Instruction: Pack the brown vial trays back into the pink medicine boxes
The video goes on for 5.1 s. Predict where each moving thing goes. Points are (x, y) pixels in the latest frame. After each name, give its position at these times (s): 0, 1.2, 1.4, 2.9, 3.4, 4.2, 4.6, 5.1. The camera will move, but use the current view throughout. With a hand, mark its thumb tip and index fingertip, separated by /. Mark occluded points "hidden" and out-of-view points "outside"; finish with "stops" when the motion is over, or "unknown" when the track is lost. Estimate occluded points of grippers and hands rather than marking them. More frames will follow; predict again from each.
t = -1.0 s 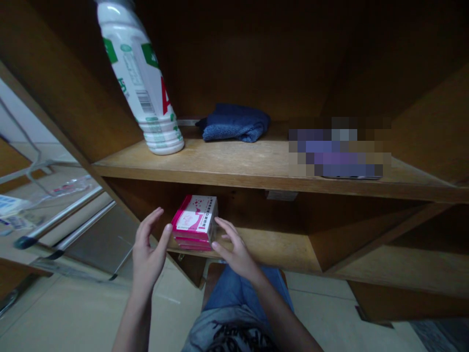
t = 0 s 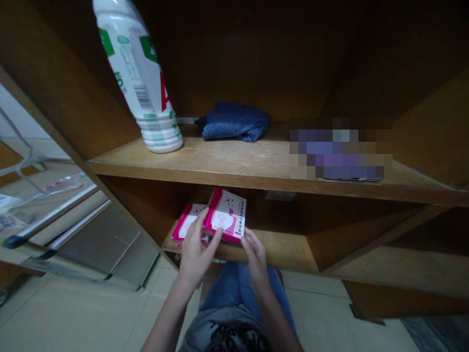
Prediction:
pink and white medicine box: (226, 214) (245, 226) (245, 226) (246, 226) (246, 225) (248, 226) (248, 223) (249, 222)
left hand: (219, 229)/(208, 208) (243, 240)/(231, 226) (242, 241)/(230, 225) (227, 246)/(228, 222) (230, 235)/(229, 224) (237, 238)/(230, 222) (237, 235)/(225, 214) (236, 229)/(229, 216)
right hand: (241, 236)/(237, 226) (253, 242)/(259, 228) (253, 242)/(259, 228) (262, 276)/(264, 250) (255, 251)/(244, 249) (255, 253)/(251, 249) (255, 255)/(249, 252) (255, 261)/(253, 256)

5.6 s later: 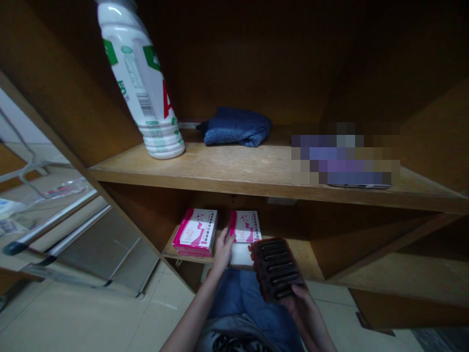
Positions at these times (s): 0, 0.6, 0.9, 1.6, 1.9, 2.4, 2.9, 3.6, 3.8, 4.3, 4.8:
brown vial tray: (277, 269) (278, 243) stops
folded white paper leaflet: hidden hidden hidden hidden hidden (244, 253) (245, 254) (279, 250) (312, 240) (305, 250) (295, 233)
right hand: (289, 281)/(282, 261) (280, 250)/(284, 246) (281, 250)/(283, 237) (247, 271)/(243, 259) (231, 252)/(228, 247) (229, 275)/(231, 251) (236, 279)/(244, 248) (275, 283)/(276, 255) (303, 270)/(311, 245) (296, 260)/(305, 241) (289, 265)/(292, 249)

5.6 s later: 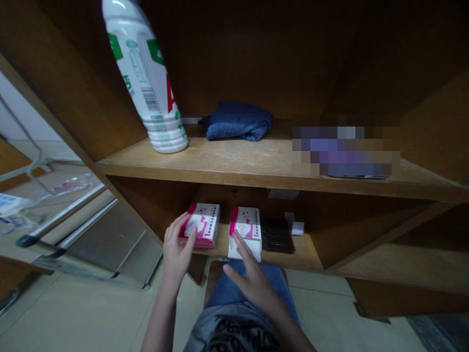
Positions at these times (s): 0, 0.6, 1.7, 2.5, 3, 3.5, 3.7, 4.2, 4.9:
pink and white medicine box: (201, 222) (203, 221) (247, 214) stops
left hand: (195, 229)/(193, 217) (196, 226)/(188, 215) (241, 228)/(232, 215) (237, 234)/(231, 229) (235, 231)/(228, 234) (236, 248)/(228, 220) (238, 239)/(231, 217) (225, 234)/(230, 219) (241, 222)/(241, 221)
right hand: (228, 264)/(233, 234) (208, 265)/(218, 233) (260, 245)/(262, 228) (263, 245)/(261, 233) (265, 246)/(261, 243) (247, 255)/(244, 240) (243, 256)/(246, 234) (265, 253)/(259, 235) (255, 241)/(248, 233)

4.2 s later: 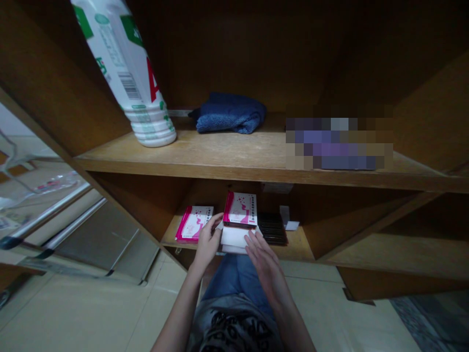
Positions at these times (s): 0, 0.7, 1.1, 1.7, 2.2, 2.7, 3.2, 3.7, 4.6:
brown vial tray: hidden hidden (245, 228) (244, 234) (241, 240) (243, 253) (254, 269) (296, 254) (273, 224)
left hand: (219, 230)/(224, 214) (235, 217)/(235, 216) (234, 216)/(233, 214) (235, 217)/(231, 210) stops
right hand: (258, 247)/(253, 229) (248, 235)/(242, 228) (246, 240)/(240, 231) (251, 250)/(245, 240) (249, 247)/(241, 245) (253, 256)/(248, 253) (271, 274)/(265, 259) (312, 263)/(306, 250) (279, 224)/(284, 218)

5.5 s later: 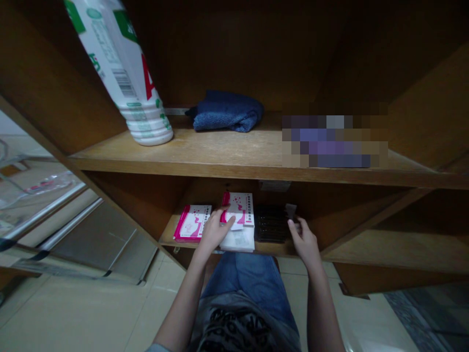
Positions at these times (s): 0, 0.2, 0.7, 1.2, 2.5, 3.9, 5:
pink and white medicine box: (237, 209) (238, 210) (238, 210) (238, 209) (238, 209) (238, 209) (240, 232)
folded white paper leaflet: (237, 228) (237, 228) (237, 228) (237, 228) (237, 228) (297, 231) (301, 234)
right hand: (289, 222)/(291, 217) (295, 226)/(299, 220) (258, 248)/(252, 241) (243, 252)/(235, 238) (238, 268)/(234, 245) (296, 235)/(299, 226) (197, 285)/(211, 244)

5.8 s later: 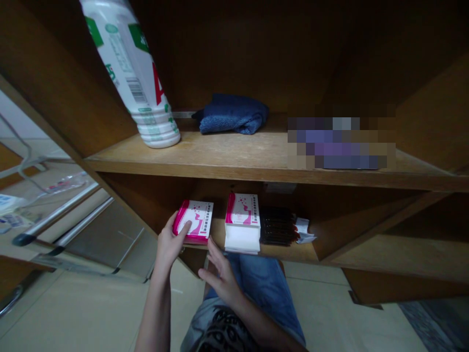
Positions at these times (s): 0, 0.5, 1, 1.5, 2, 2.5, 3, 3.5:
pink and white medicine box: hidden (229, 208) (245, 203) stops
right hand: (198, 275)/(209, 238) (239, 255)/(246, 229) (258, 240)/(264, 219) (258, 238)/(261, 219) (258, 240)/(262, 223) (261, 243)/(262, 234) (249, 249)/(245, 245) (246, 265)/(252, 230)

